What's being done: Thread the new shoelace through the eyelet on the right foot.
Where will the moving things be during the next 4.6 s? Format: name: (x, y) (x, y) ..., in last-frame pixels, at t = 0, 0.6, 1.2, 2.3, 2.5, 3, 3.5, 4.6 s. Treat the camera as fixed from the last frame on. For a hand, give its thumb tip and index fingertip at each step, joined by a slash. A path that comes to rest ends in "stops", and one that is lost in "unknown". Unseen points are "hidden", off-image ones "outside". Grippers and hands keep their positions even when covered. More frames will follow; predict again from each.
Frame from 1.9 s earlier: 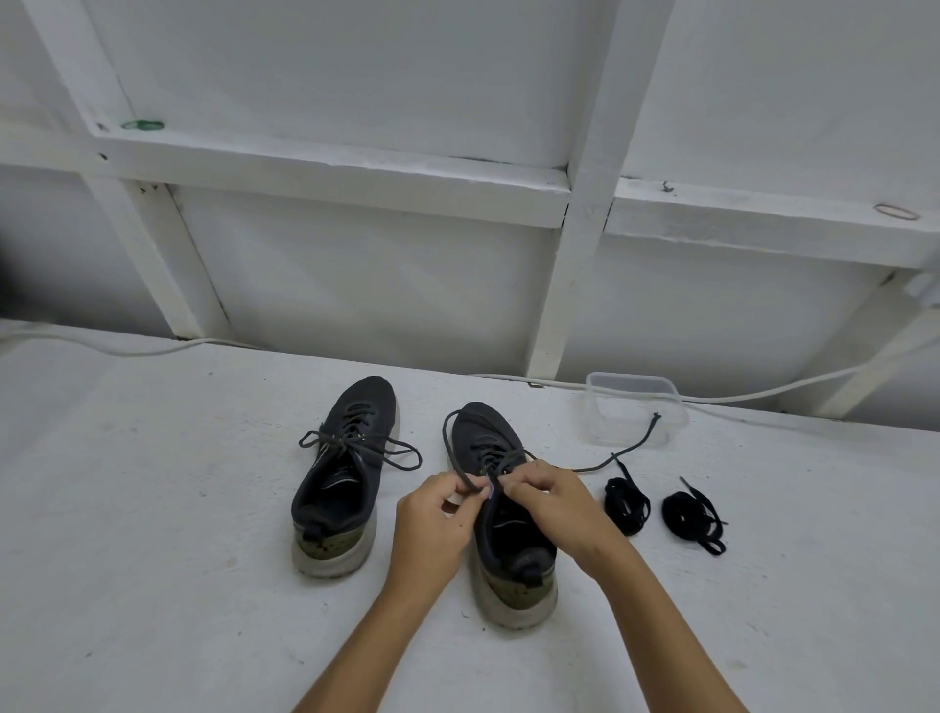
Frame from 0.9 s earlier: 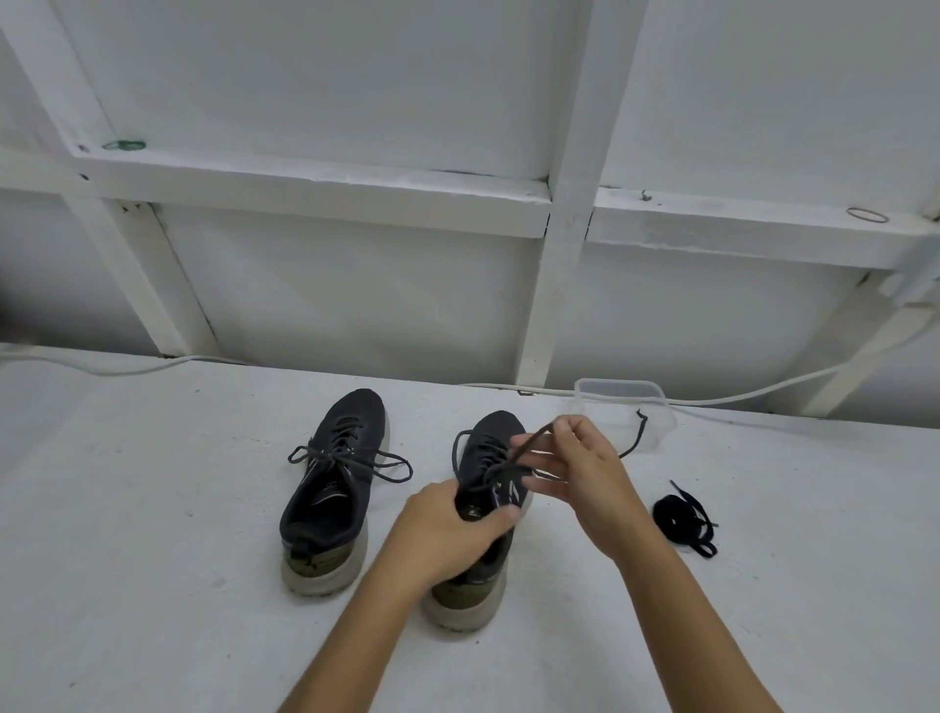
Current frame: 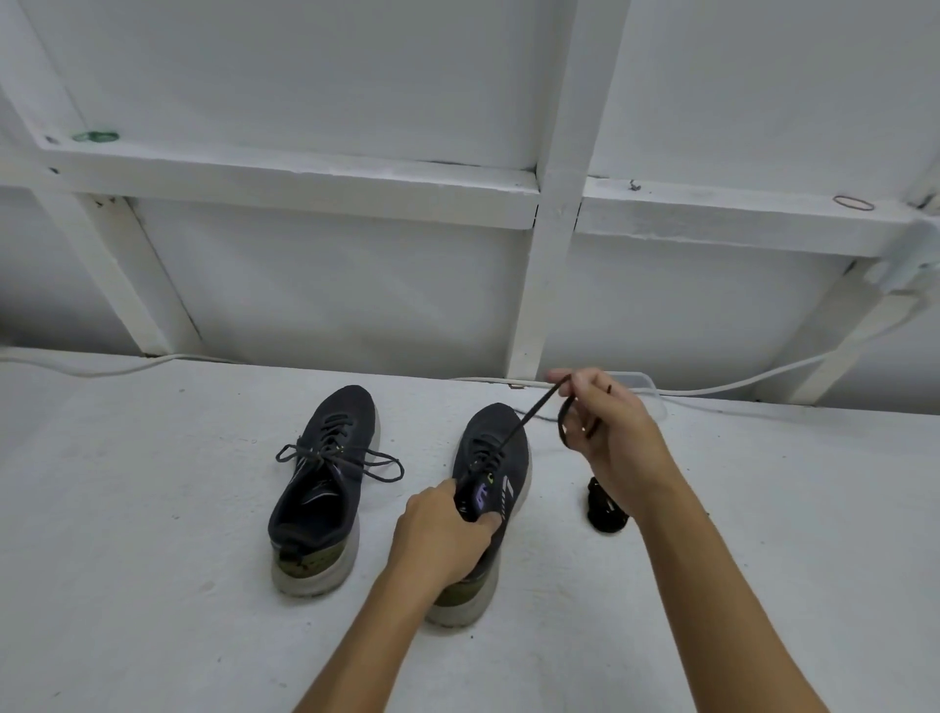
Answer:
dark gray shoelace: (519, 428) (504, 454) (509, 438) (483, 431) (476, 433) (489, 450) (525, 383) (491, 455)
left hand: (497, 508)/(476, 498) (494, 492)/(489, 473) (473, 439)/(480, 446) (461, 426)/(483, 446) (411, 401)/(430, 427) (378, 410)/(352, 386) (478, 396)/(482, 420) (483, 477)/(485, 482)
right hand: (569, 377)/(557, 395) (524, 458)/(536, 496) (551, 441)/(553, 447) (472, 453)/(478, 457) (501, 452)/(504, 456) (547, 384)/(523, 401) (631, 339)/(597, 352) (527, 480)/(527, 472)

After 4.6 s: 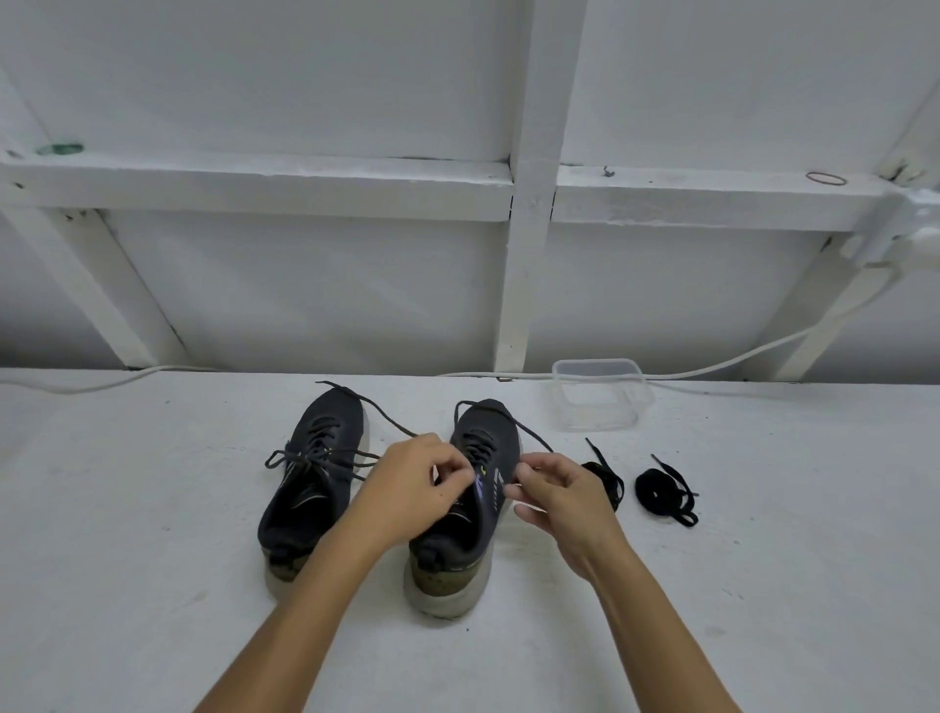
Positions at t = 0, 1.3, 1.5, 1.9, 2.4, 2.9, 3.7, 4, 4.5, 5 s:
dark gray shoelace: (479, 448) (482, 450) (482, 451) (482, 452) (483, 459) (482, 458) (467, 460) (464, 463) (457, 469) (452, 460)
left hand: (471, 471)/(473, 476) (484, 487)/(485, 476) (484, 491)/(479, 478) (482, 495)/(481, 491) (431, 422)/(437, 446) (476, 481)/(481, 472) (427, 426)/(434, 441) (461, 495)/(455, 485) (445, 425)/(425, 447) (475, 467)/(477, 463)
right hand: (515, 471)/(515, 463) (504, 483)/(502, 478) (501, 485)/(500, 480) (494, 484)/(495, 456) (502, 497)/(495, 491) (500, 498)/(491, 493) (448, 517)/(475, 486) (439, 542)/(484, 481) (442, 540)/(489, 481) (435, 538)/(477, 487)

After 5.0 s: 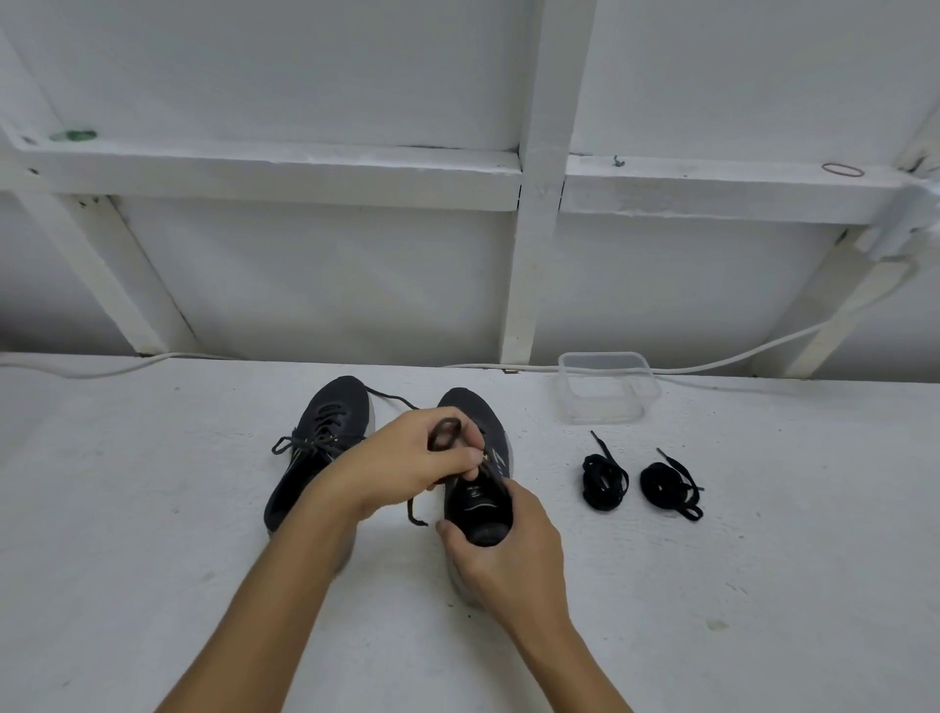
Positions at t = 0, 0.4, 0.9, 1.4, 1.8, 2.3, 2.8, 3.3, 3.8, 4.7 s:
dark gray shoelace: (457, 447) (471, 454) (495, 459) (473, 460) stops
left hand: (479, 454)/(481, 451) (493, 421)/(499, 427) (457, 450)/(475, 437) (427, 491)/(420, 526) (465, 424)/(471, 423) (465, 423)/(465, 427) (467, 434)/(469, 430) (454, 438)/(455, 444) (462, 439)/(464, 446) (458, 438)/(468, 446)
right hand: (439, 525)/(481, 476) (490, 458)/(473, 459) (578, 430)/(559, 469) (509, 435)/(510, 433) (484, 432)/(473, 432) (484, 432)/(484, 435) (482, 441)/(480, 441) (495, 440)/(497, 444) (488, 444)/(489, 449) (480, 453)/(483, 460)

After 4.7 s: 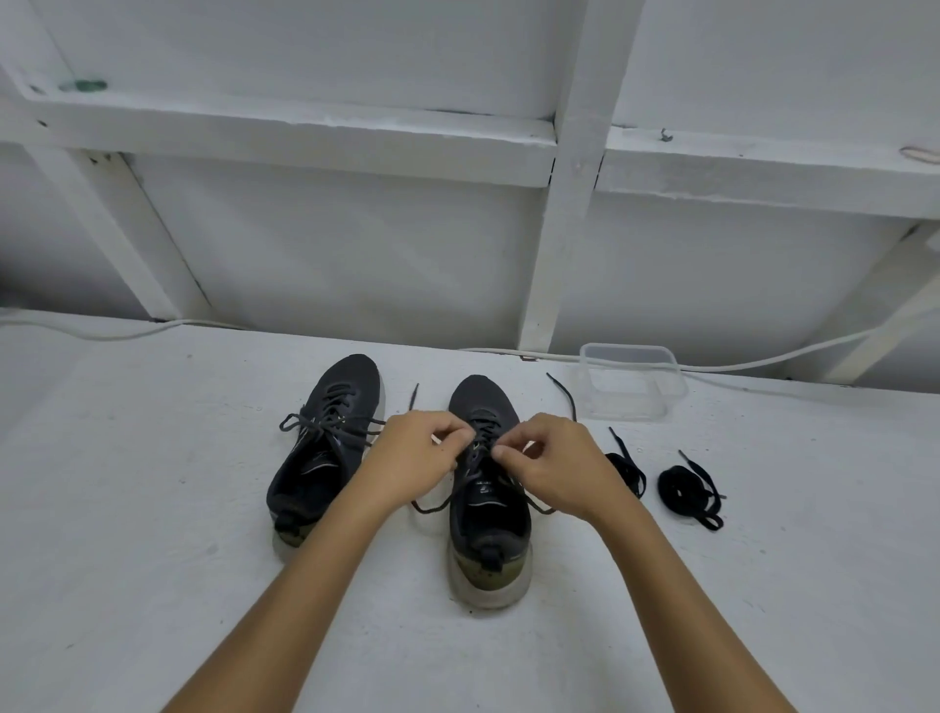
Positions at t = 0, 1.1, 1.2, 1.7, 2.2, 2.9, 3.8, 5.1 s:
left hand: (469, 429)/(479, 439) (468, 422)/(470, 434) (477, 424)/(480, 433) (479, 437)/(474, 447) (477, 437)/(479, 444) (478, 429)/(475, 441) (466, 430)/(463, 446) (474, 479)/(465, 504)
right hand: (492, 447)/(494, 455) (525, 440)/(518, 456) (519, 446)/(514, 458) (510, 447)/(508, 462) (499, 446)/(502, 461) (503, 443)/(504, 455) (524, 445)/(527, 460) (497, 497)/(513, 485)

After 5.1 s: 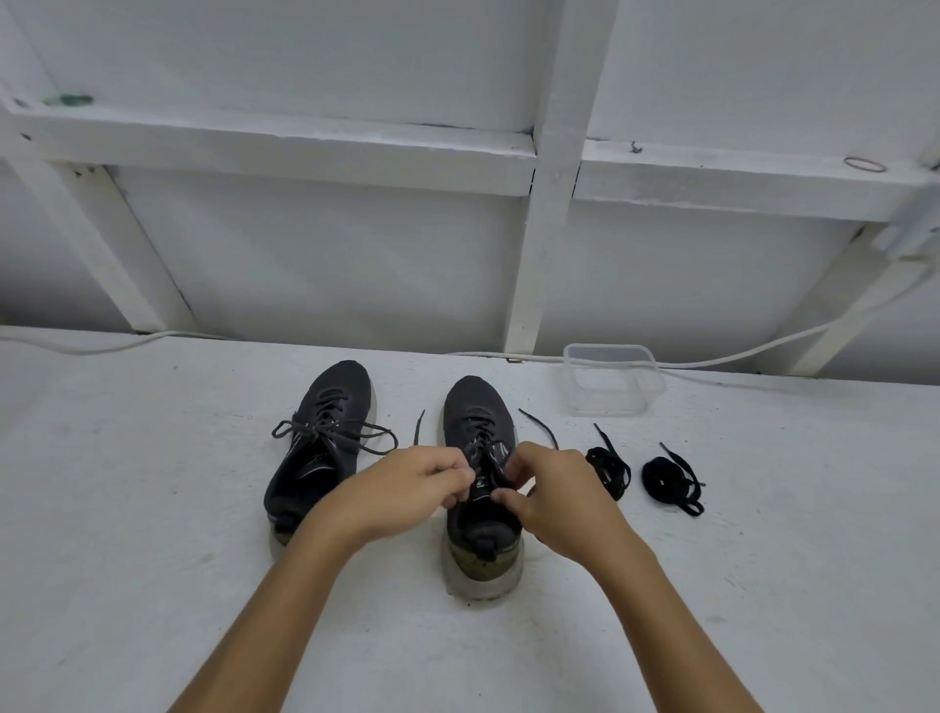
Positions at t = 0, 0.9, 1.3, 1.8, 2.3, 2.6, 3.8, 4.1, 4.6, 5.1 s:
dark gray sneaker: (482, 491) (478, 499) (474, 504) (483, 518) stops
dark gray shoelace: (482, 448) (482, 448) (485, 448) (480, 447) (490, 447) (488, 440) (504, 418) (484, 421) (482, 436) (479, 446)
left hand: (469, 472)/(461, 497) (472, 468)/(481, 451) (463, 465)/(469, 462) (436, 443)/(426, 422) (496, 468)/(491, 448) (470, 413)/(477, 431) (493, 427)/(477, 424) (411, 374)/(418, 372) (402, 430)/(403, 412) (453, 443)/(463, 427)
right hand: (491, 491)/(506, 479) (496, 465)/(482, 457) (525, 438)/(517, 449) (531, 455)/(538, 437) (510, 425)/(503, 441) (516, 399)/(507, 402) (516, 391)/(505, 394) (505, 404)/(493, 407) (526, 443)/(515, 447) (517, 454)/(547, 474)

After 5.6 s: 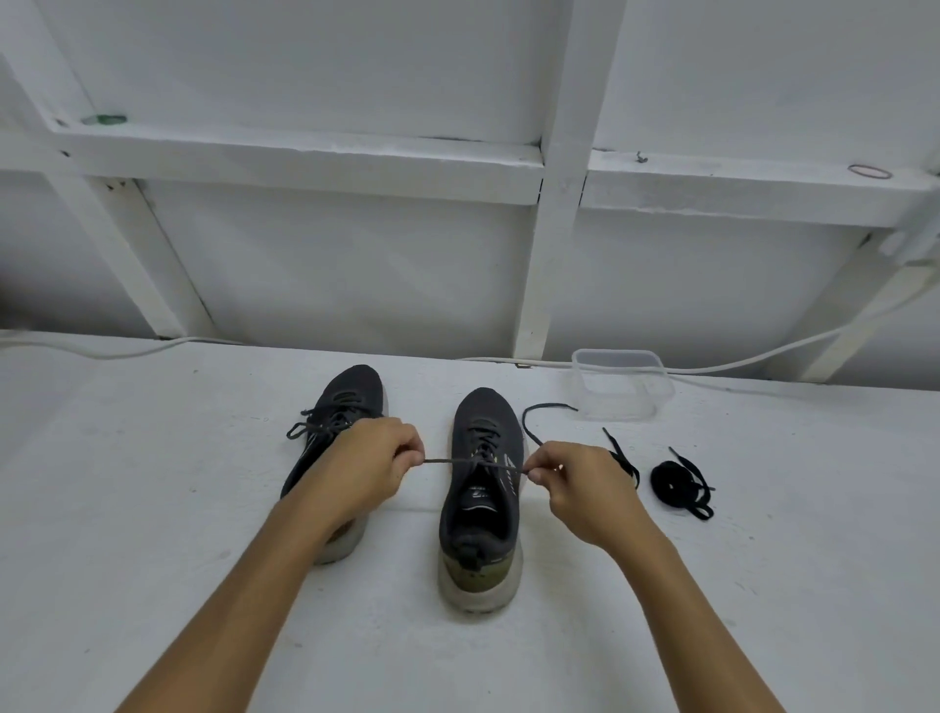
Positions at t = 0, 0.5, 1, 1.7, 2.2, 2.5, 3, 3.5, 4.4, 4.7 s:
dark gray shoelace: (482, 460) (488, 457) (485, 459) (494, 450) (498, 440) (498, 439) (501, 442) (497, 444) (493, 453) (492, 459)
left hand: (417, 446)/(419, 455) (450, 457)/(457, 457) (453, 454)/(456, 457) (456, 431)/(463, 406) (488, 438)/(490, 407) (488, 434)/(478, 410) (491, 444)/(506, 424) (486, 423)/(501, 435) (457, 432)/(465, 420) (436, 444)/(453, 445)
right hand: (535, 468)/(525, 473) (523, 464)/(511, 463) (526, 471)/(517, 473) (530, 441)/(523, 411) (507, 433)/(516, 408) (508, 440)/(520, 435) (500, 448)/(492, 432) (508, 448)/(497, 448) (520, 454)/(515, 457) (534, 471)/(524, 469)

